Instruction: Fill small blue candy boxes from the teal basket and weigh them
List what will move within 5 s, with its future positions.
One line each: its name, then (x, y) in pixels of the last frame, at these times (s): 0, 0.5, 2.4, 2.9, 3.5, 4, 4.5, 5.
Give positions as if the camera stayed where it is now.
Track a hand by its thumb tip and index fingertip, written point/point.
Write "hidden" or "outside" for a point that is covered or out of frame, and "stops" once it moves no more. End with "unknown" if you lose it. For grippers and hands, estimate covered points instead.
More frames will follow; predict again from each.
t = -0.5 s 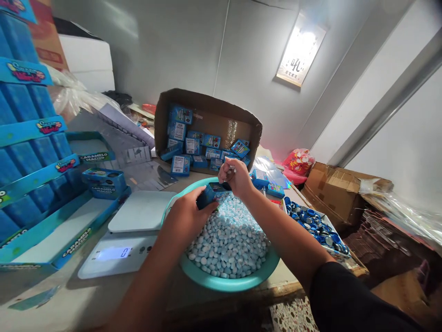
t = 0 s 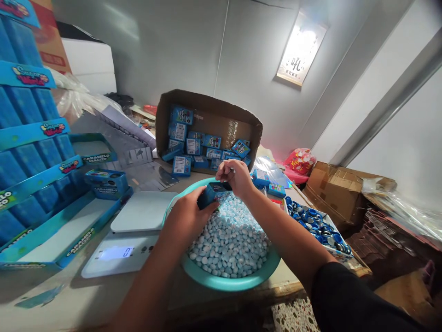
small blue candy box: (213, 194) (212, 195) (208, 190) (135, 197) (144, 204) (144, 204) (144, 204) (147, 201)
left hand: (217, 201)/(211, 188) (217, 200)/(210, 189) (212, 193)/(205, 185) (140, 198)/(122, 189) (68, 203)/(82, 195) (68, 232)/(62, 227) (40, 288)/(50, 286) (156, 193)/(139, 179)
right hand: (224, 163)/(229, 174) (225, 153)/(221, 164) (236, 145)/(213, 168) (204, 214)/(197, 201) (211, 207)/(206, 206) (212, 201)/(208, 201) (212, 200)/(209, 199) (215, 239)/(200, 213)

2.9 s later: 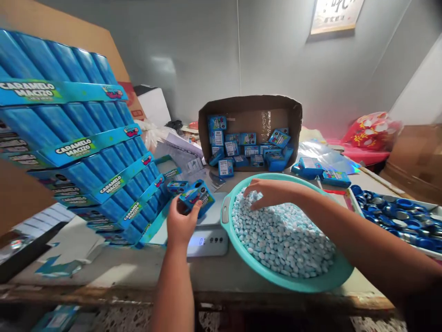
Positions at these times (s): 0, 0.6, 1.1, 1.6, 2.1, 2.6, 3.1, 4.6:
small blue candy box: (197, 198) (204, 203) (204, 203) (204, 203) (205, 201) (225, 168) (260, 184) (266, 190)
handful of blue and white candies: hidden hidden hidden hidden hidden hidden (269, 210) (279, 165)
left hand: (200, 199)/(188, 193) (162, 206)/(167, 199) (166, 225)/(163, 221) (162, 257)/(166, 257) (210, 194)/(196, 184) (226, 168)/(215, 168) (261, 184)/(254, 178) (273, 194)/(268, 184)
right hand: (251, 209)/(243, 198) (257, 203)/(252, 202) (257, 197)/(253, 197) (257, 196)/(253, 195) (266, 233)/(248, 208) (260, 228)/(258, 219) (266, 213)/(265, 213) (280, 154)/(278, 160)

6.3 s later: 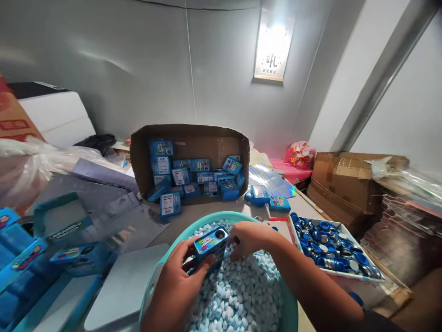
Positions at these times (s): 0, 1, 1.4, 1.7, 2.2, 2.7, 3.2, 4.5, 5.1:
small blue candy box: (210, 248) (208, 249) (210, 248) (210, 248) (211, 249) (211, 247) (212, 247) (126, 275) (126, 277)
left hand: (211, 252)/(202, 239) (211, 255)/(206, 239) (211, 254)/(205, 239) (212, 255)/(206, 240) (213, 255)/(207, 240) (212, 253)/(205, 240) (211, 254)/(205, 239) (106, 285)/(102, 267) outside
right hand: (232, 265)/(228, 252) (219, 236)/(213, 222) (223, 226)/(213, 217) (226, 226)/(217, 222) (229, 221)/(222, 221) (236, 258)/(232, 256) (222, 226)/(223, 227) (219, 274)/(209, 256) (221, 257)/(220, 261)

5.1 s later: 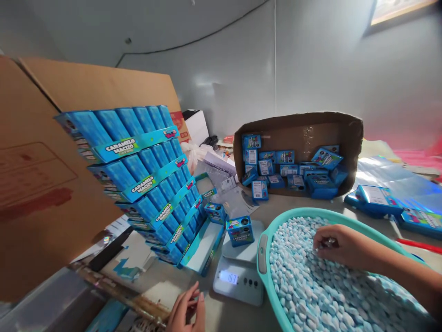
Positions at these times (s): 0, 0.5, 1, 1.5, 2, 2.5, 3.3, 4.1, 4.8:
small blue candy box: (240, 231) (240, 231) (239, 226) (285, 219) (247, 228) (246, 232) (246, 232) (210, 215) (215, 216)
right hand: (321, 251)/(319, 254) (305, 247)/(308, 255) (291, 209)/(282, 215) (293, 205)/(287, 215) unknown

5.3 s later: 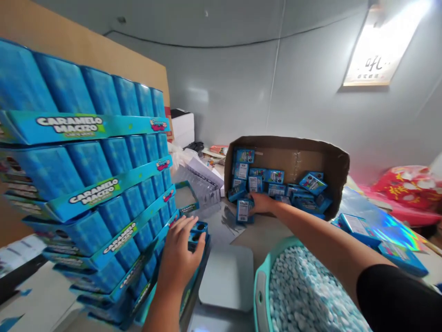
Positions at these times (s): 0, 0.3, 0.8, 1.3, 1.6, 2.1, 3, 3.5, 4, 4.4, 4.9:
small blue candy box: (250, 219) (250, 225) (299, 253) (295, 253) (299, 257) (298, 254) (297, 254) stops
handful of blue and white candies: hidden hidden hidden hidden (333, 303) (383, 326) (319, 237) (317, 249) (319, 252) (322, 258) (323, 256)
left hand: (201, 236)/(199, 220) (259, 244)/(229, 205) (328, 269)/(307, 249) (318, 273)/(300, 246) (322, 277)/(306, 250) (322, 275)/(308, 251) (327, 276)/(307, 236) (324, 276)/(312, 243) stops

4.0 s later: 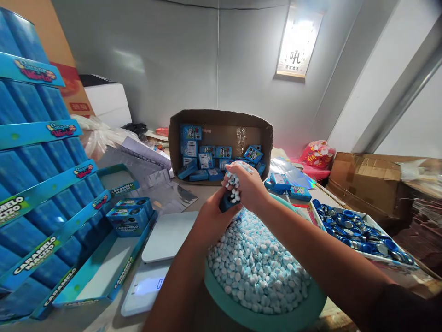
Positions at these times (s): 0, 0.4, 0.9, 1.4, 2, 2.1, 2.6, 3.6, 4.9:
right hand: (227, 166)/(231, 170) (226, 168)/(232, 172) (228, 168)/(233, 172) (236, 156)/(236, 175) (231, 160)/(232, 180) (230, 161)/(231, 181) (229, 162)/(233, 185) (231, 163)/(233, 182) (236, 156)/(225, 182)

